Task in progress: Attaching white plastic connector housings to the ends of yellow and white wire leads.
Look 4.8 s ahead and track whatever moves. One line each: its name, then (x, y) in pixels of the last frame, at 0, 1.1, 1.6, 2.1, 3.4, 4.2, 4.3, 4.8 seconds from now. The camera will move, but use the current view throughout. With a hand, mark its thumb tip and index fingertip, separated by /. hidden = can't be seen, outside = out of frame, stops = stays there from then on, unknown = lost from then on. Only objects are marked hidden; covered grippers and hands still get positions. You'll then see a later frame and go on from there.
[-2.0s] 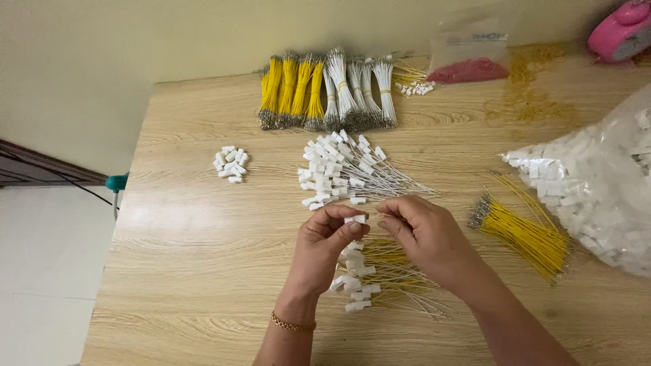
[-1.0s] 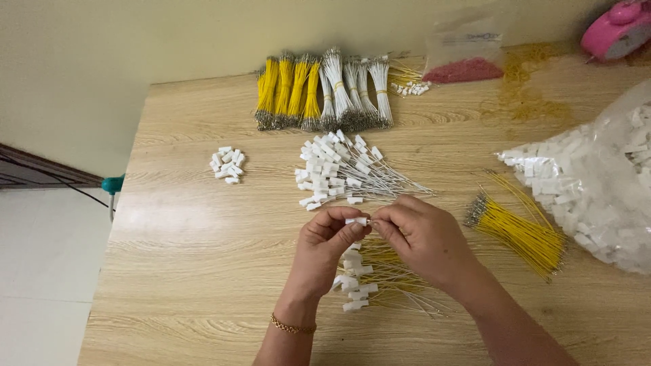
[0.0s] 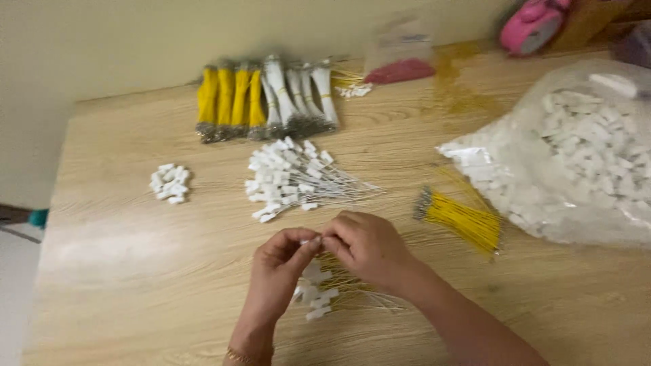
white connector with white wire: hidden hidden (301, 215) (306, 225) (313, 235) (314, 235) (313, 236) hidden
yellow wire lead: hidden hidden (364, 202) (325, 223) (330, 231) (327, 233) (326, 234) hidden
left hand: (314, 243)/(316, 239) (309, 213)/(300, 208) (302, 221)/(302, 212) (305, 232)/(307, 221) (312, 239)/(316, 230) (314, 239)/(320, 231) (314, 239)/(320, 232) (308, 218)/(305, 211)
right hand: (326, 243)/(330, 239) (419, 165)/(428, 162) (358, 211)/(367, 214) (325, 230)/(328, 222) (328, 237)/(335, 232) (325, 236)/(333, 232) (323, 237)/(330, 236) (438, 164)/(440, 162)

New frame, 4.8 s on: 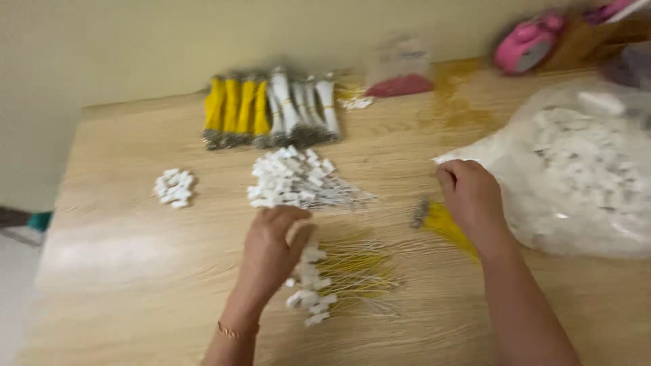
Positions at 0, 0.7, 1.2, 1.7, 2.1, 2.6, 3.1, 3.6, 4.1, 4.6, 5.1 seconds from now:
white connector with white wire: hidden hidden (306, 174) (313, 219) (315, 228) (312, 235) (303, 234) (305, 236) (309, 242) (311, 243) (309, 254)
yellow wire lead: hidden hidden hidden (347, 219) (337, 220) (343, 226) (327, 225) (336, 235) (334, 238) (333, 238) (333, 247)
left hand: (310, 226)/(307, 219) (307, 185)/(312, 182) (308, 181)/(311, 174) (311, 230)/(311, 222) (313, 233)/(314, 234) (306, 236)/(314, 228) (309, 239)/(307, 224) (306, 241)/(303, 224) (313, 246)/(314, 232) (313, 247)/(315, 232) (313, 258)/(311, 237)
right hand: (437, 176)/(438, 174) (445, 178)/(445, 182) (420, 168)/(427, 166) (337, 232)/(337, 227) (330, 228)/(330, 224) (330, 239)/(329, 229) (326, 248)/(324, 242) (329, 244)/(334, 238) (326, 249)/(328, 242) (327, 245)/(333, 245) (322, 253)/(325, 255)

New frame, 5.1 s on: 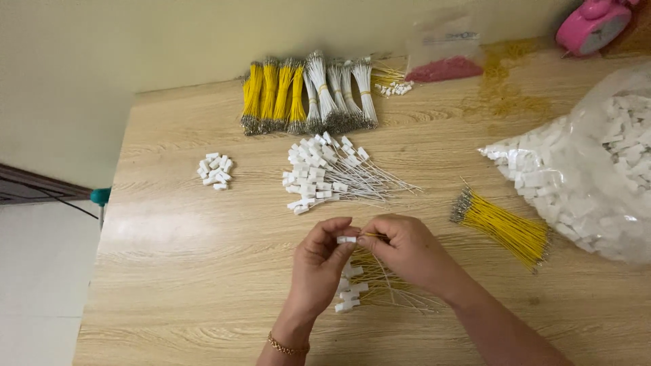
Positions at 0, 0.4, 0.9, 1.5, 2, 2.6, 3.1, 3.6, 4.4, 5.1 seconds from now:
white connector with white wire: hidden hidden hidden (342, 190) (348, 222) (350, 227) (353, 235) hidden hidden hidden
yellow wire lead: hidden hidden (395, 199) (395, 203) (375, 219) (375, 225) (363, 233) hidden hidden hidden
left hand: (351, 244)/(350, 223) (341, 230)/(338, 217) (339, 190)/(342, 184) (344, 188)/(343, 183) (342, 223)/(347, 218) (340, 224)/(349, 220) (346, 230)/(352, 227) (319, 193)/(325, 187) (324, 191)/(321, 182) (327, 192)/(330, 184)
right hand: (361, 240)/(364, 243) (395, 197)/(390, 203) (391, 206)/(385, 202) (383, 212)/(380, 209) (368, 224)/(372, 218) (370, 232)/(371, 227) (364, 236)/(368, 235) (377, 222)/(374, 210) (369, 227)/(368, 220) (374, 226)/(371, 220)

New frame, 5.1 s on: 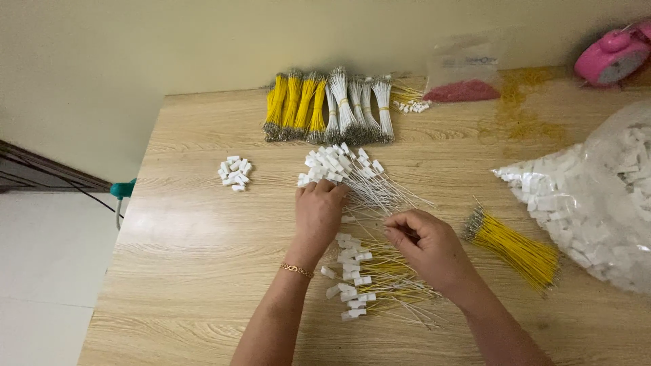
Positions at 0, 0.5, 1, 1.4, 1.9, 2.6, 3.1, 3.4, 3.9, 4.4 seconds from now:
white connector with white wire: hidden (343, 200) (347, 209) (359, 223) (367, 232) (364, 258) hidden hidden hidden hidden
yellow wire lead: (398, 227) (401, 230) (391, 217) (385, 225) (388, 233) (381, 258) hidden hidden hidden hidden
white connector with white wire: hidden hidden hidden hidden hidden (350, 220) (350, 220) (353, 223) (353, 213) (366, 224)
yellow wire lead: hidden hidden hidden hidden hidden hidden hidden hidden (495, 217) (427, 215)
left hand: (344, 198)/(347, 191) (339, 202)/(342, 193) (348, 212)/(349, 199) (354, 224)/(359, 213) (360, 232)/(365, 223) (342, 240)/(341, 229) (347, 226)/(345, 219) (349, 227)/(344, 221) (354, 223)/(351, 208) (364, 229)/(368, 223)
right hand: (389, 235)/(387, 229) (390, 236)/(390, 233) (390, 222)/(389, 214) (386, 230)/(390, 225) (383, 239)/(387, 236) (375, 272)/(378, 268) (503, 219)/(508, 217) (498, 215)/(503, 214) (490, 210)/(499, 214) (426, 221)/(428, 211)

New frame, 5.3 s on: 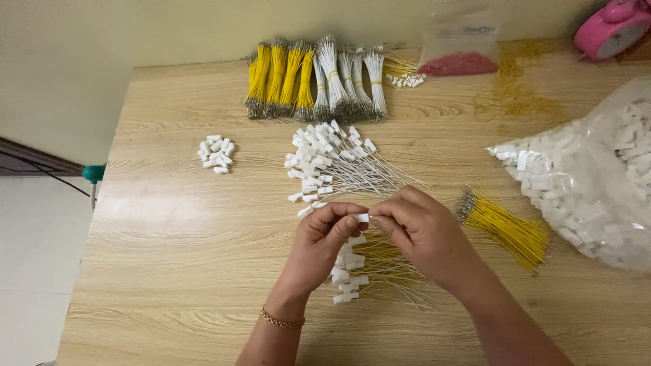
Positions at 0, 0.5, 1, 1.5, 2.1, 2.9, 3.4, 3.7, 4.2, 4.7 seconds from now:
white connector with white wire: (360, 218) (362, 223) (358, 233) (348, 220) hidden hidden hidden hidden hidden hidden
yellow wire lead: (376, 217) (375, 221) (370, 233) hidden hidden hidden hidden hidden hidden hidden
white connector with white wire: hidden hidden hidden hidden hidden (357, 176) (351, 205) (355, 206) (356, 209) (360, 212)
yellow wire lead: hidden hidden hidden hidden hidden (410, 186) (379, 197) (374, 206) (374, 207) (377, 210)
left hand: (354, 219)/(363, 213) (351, 222)/(359, 217) (348, 231)/(355, 227) (353, 243)/(358, 238) (348, 153)/(347, 150) (360, 178)/(362, 169) (352, 210)/(354, 198) (349, 208)/(353, 199) (354, 211)/(356, 200) (361, 217)/(362, 204)
right hand: (374, 223)/(377, 213) (375, 223)/(383, 220) (368, 233)/(374, 228) (407, 211)/(413, 216) (476, 181)/(486, 183) (409, 196)/(404, 190) (383, 203)/(387, 195) (377, 211)/(383, 206) (375, 215)/(378, 211) (379, 216)/(385, 210)

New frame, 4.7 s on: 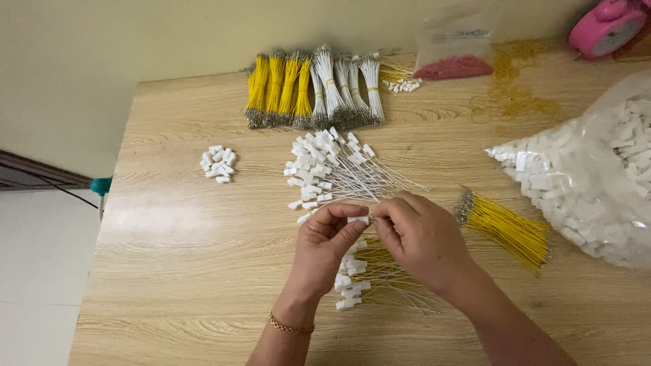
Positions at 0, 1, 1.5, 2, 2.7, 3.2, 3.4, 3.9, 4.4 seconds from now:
white connector with white wire: hidden (318, 210) (320, 205) (336, 220) (363, 219) (356, 222) stops
yellow wire lead: hidden (483, 196) (494, 174) (404, 212) (391, 216) stops
left hand: (360, 224)/(359, 211) (306, 223)/(306, 212) (319, 213)/(320, 207) (334, 210)/(335, 204) (359, 220)/(365, 228) (345, 213)/(359, 215) (344, 212)/(360, 215) (344, 214)/(360, 218) (340, 214)/(353, 215)
right hand: (376, 223)/(383, 217) (484, 199)/(488, 201) (497, 174)/(499, 166) (394, 221)/(396, 217) (380, 230)/(379, 217) (380, 226)/(382, 220) stops

